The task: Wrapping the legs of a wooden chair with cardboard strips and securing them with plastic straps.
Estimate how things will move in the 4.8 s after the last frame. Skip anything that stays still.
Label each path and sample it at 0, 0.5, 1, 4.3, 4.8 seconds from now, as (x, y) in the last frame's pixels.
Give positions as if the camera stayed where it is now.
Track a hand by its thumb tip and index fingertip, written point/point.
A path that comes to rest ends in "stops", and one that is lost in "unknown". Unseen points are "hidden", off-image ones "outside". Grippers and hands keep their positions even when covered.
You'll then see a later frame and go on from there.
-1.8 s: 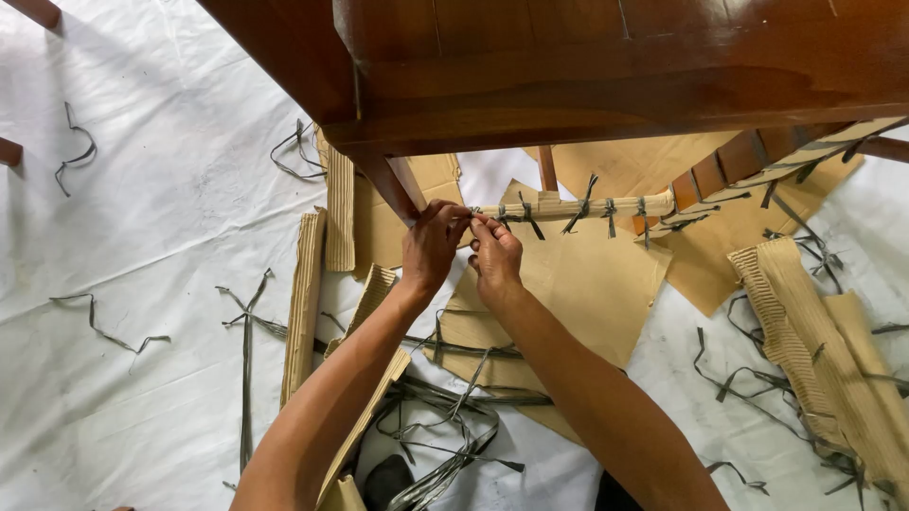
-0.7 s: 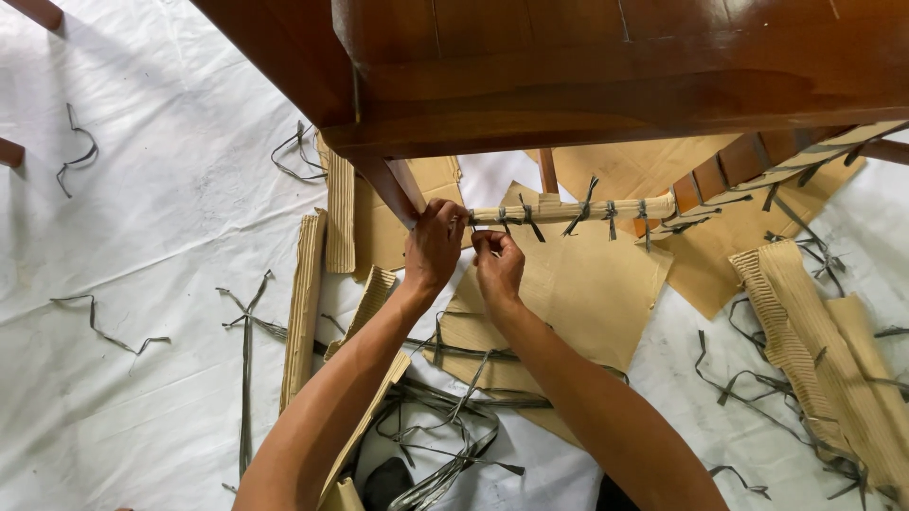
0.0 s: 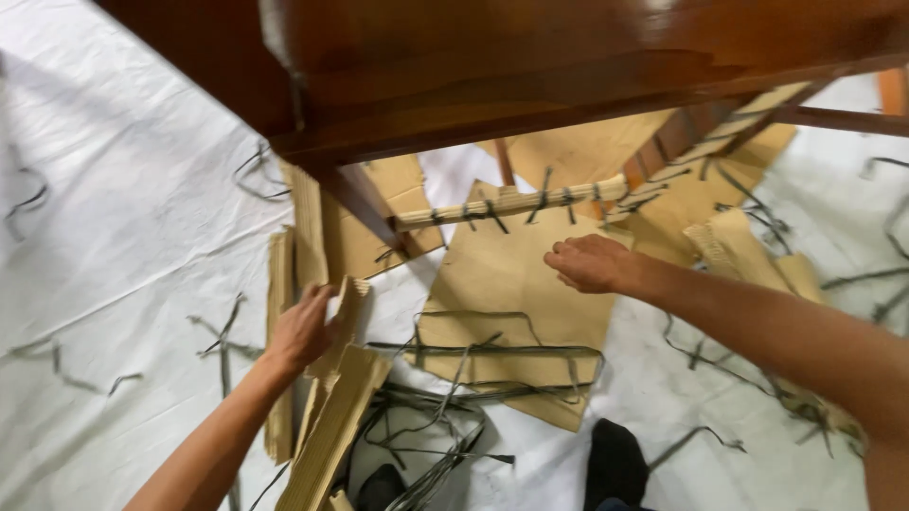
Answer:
wide corrugated cardboard strip: (753, 270) (796, 282) (719, 306) (666, 358) (666, 358)
narrow corrugated cardboard strip: (714, 258) (728, 225) (688, 293) (614, 373) (614, 373)
folded cardboard strip: (335, 426) (335, 426) (270, 442) (276, 353) (276, 353)
bunch of dark plastic straps: (430, 430) (430, 430) (430, 430) (450, 426) (392, 426)
left hand: (335, 318)/(335, 293) (343, 336)/(337, 321) (316, 376)/(312, 371) (497, 421)/(498, 407) (460, 349)/(457, 308)
right hand: (562, 275)/(560, 266) (679, 249)/(702, 229) (678, 265)/(685, 261) unknown

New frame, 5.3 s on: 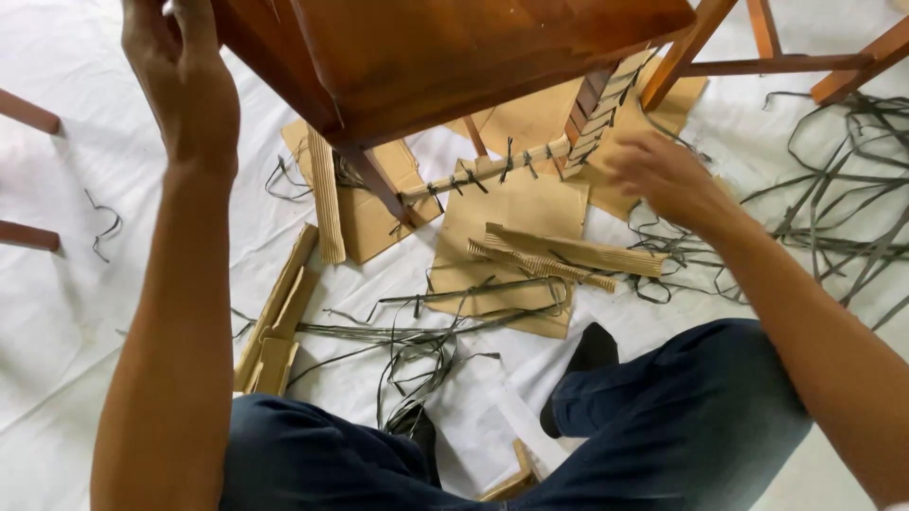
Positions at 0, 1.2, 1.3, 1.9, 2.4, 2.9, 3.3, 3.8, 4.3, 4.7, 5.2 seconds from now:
wooden chair: (454, 60) (478, 69) (476, 63) (448, 46) (428, 61) (439, 58) (426, 62) (384, 91) stops
wide corrugated cardboard strip: (575, 251) (575, 251) (575, 251) (575, 251) (552, 271) (524, 286) (484, 289) (345, 336) (329, 330) (285, 257) (322, 205)
flat cardboard sheet: (508, 248) (508, 248) (508, 248) (508, 248) (506, 259) (494, 277) (476, 298) stops
left hand: outside outside/(360, 5) outside outside outside (384, 9)/(322, 7) (383, 73)/(319, 35) (440, 265)/(457, 219) (451, 298)/(446, 275) (448, 266)/(434, 228) (442, 208)/(426, 195)
right hand: (617, 156)/(610, 161) (616, 16)/(622, 18) (609, 13)/(608, 3) (611, 241)/(628, 239) (571, 308)/(580, 280) (560, 305)/(565, 291) (568, 267)/(563, 264) (511, 273)/(504, 274) (488, 285)/(481, 276) (451, 261)/(451, 250) (480, 202)/(477, 198)

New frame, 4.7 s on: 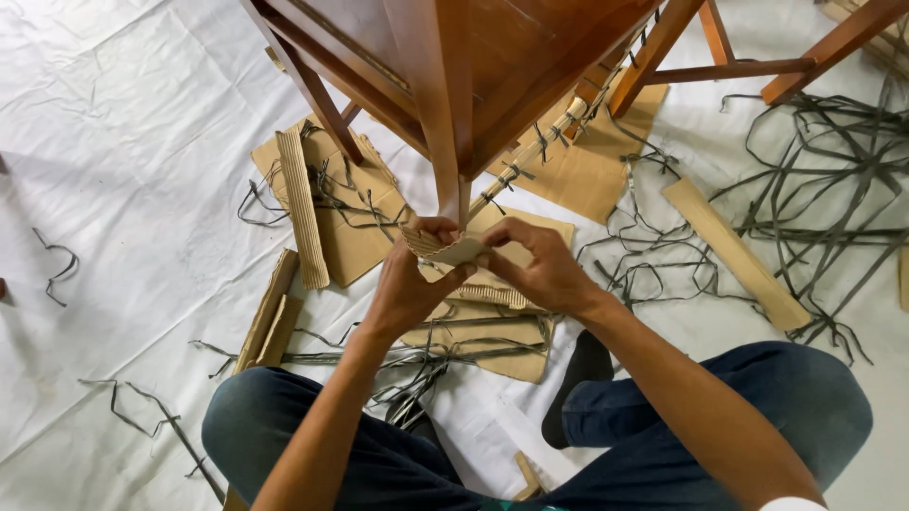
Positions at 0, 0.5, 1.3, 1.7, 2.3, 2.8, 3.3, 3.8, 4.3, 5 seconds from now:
wide corrugated cardboard strip: (447, 255) (447, 209) (438, 199) (444, 197) (449, 255) (440, 264) (465, 236) (439, 249) (401, 200) (433, 292)
short dark plastic strap: (381, 223) (381, 223) (381, 223) (381, 223) (381, 223) (381, 223) (381, 223) (381, 223) (396, 248) (459, 251)
left hand: (470, 269)/(455, 231) (450, 211)/(434, 198) (457, 223)/(434, 186) (450, 219)/(437, 184) (500, 461)/(499, 444) outside/(524, 509) unknown
right hand: (476, 263)/(474, 252) (488, 205)/(486, 200) (476, 210)/(487, 194) (451, 204)/(476, 182) (449, 211)/(475, 201) (449, 223)/(480, 203) (473, 219)/(485, 211) (485, 221)/(503, 210) (477, 237)/(494, 228) (482, 226)/(497, 230)

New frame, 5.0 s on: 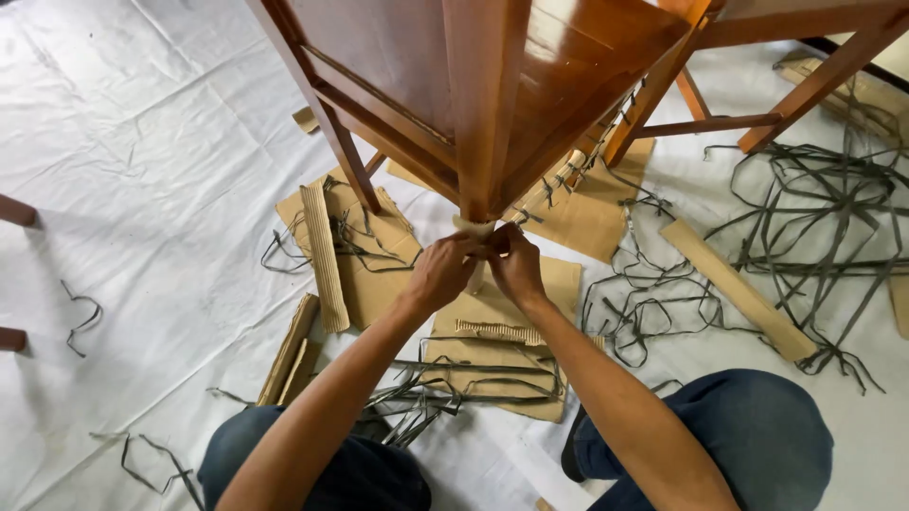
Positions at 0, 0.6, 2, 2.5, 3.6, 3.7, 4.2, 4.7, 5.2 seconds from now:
wide corrugated cardboard strip: (473, 253) (467, 255) (460, 251) (460, 251) (453, 244) (452, 244) (458, 243) (459, 247) (456, 236)
short dark plastic strap: (469, 248) (483, 260) (454, 236) (458, 233) (452, 249) (451, 249) (445, 252) (439, 260) (452, 247)
left hand: (472, 260)/(479, 256) (467, 251)/(475, 247) (451, 224)/(438, 213) (440, 204)/(448, 209) (445, 237)/(443, 239) (445, 239)/(443, 240) (449, 245)/(449, 244) (449, 266)/(453, 262) (451, 256)/(451, 256)
right hand: (475, 242)/(488, 245) (474, 251)/(483, 241) (452, 227)/(459, 230) (445, 227)/(461, 239) (459, 237)/(466, 241) (459, 244)/(465, 243) (455, 243)/(461, 248) (455, 243)/(452, 242) (452, 250)/(444, 244)

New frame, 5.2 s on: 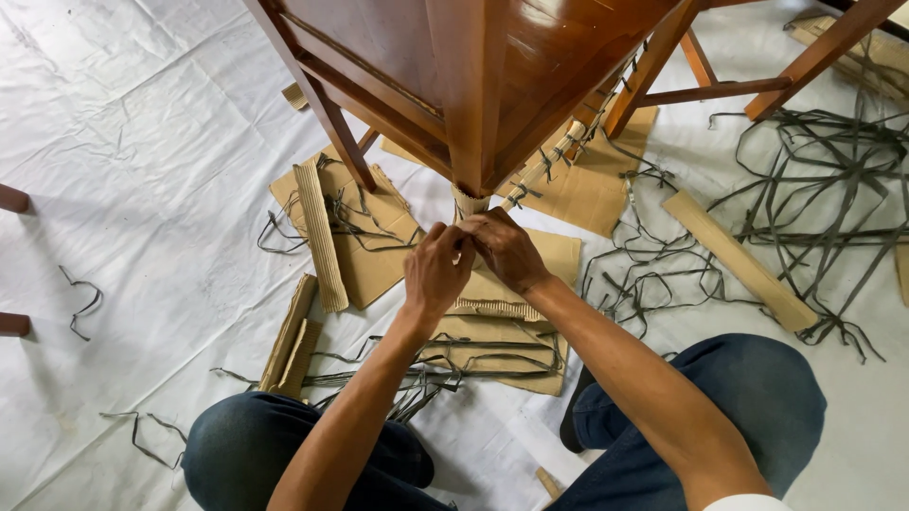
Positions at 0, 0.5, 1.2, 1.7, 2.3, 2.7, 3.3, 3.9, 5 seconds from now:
left hand: (465, 240)/(465, 240) (463, 229)/(465, 221) (472, 222)/(473, 227) (465, 218)/(460, 224) (462, 221)/(457, 228) (463, 222)/(457, 217) (454, 217)/(450, 212) (459, 218)/(455, 215) (470, 222)/(467, 224)
right hand: (467, 234)/(458, 228) (469, 230)/(466, 227) (476, 223)/(479, 227) (502, 213)/(502, 219) (508, 210)/(504, 214) (490, 223)/(494, 217) (490, 218)/(490, 224) (490, 222)/(489, 229) (484, 220)/(484, 230)

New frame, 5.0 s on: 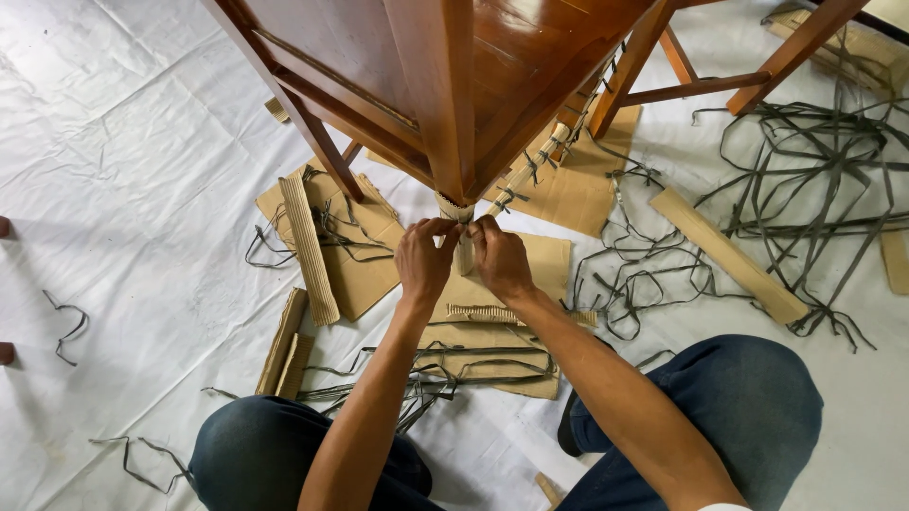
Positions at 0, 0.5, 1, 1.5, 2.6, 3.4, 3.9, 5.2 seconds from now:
bunch of dark plastic straps: (420, 390) (420, 390) (420, 390) (420, 390) (420, 390) (420, 390) (420, 390) (368, 395)
left hand: (457, 227)/(454, 229) (461, 233)/(457, 230) (466, 231)/(463, 233) (462, 232)/(460, 241) (465, 235)/(454, 234) (460, 234)/(455, 233) (455, 227)/(449, 230) (432, 394)/(433, 385)
right hand: (471, 224)/(471, 234) (469, 243)/(460, 249) (461, 247)/(455, 253) (462, 241)/(459, 247) (473, 225)/(467, 234) (474, 226)/(467, 236) (478, 224)/(472, 235) (540, 334)/(537, 334)

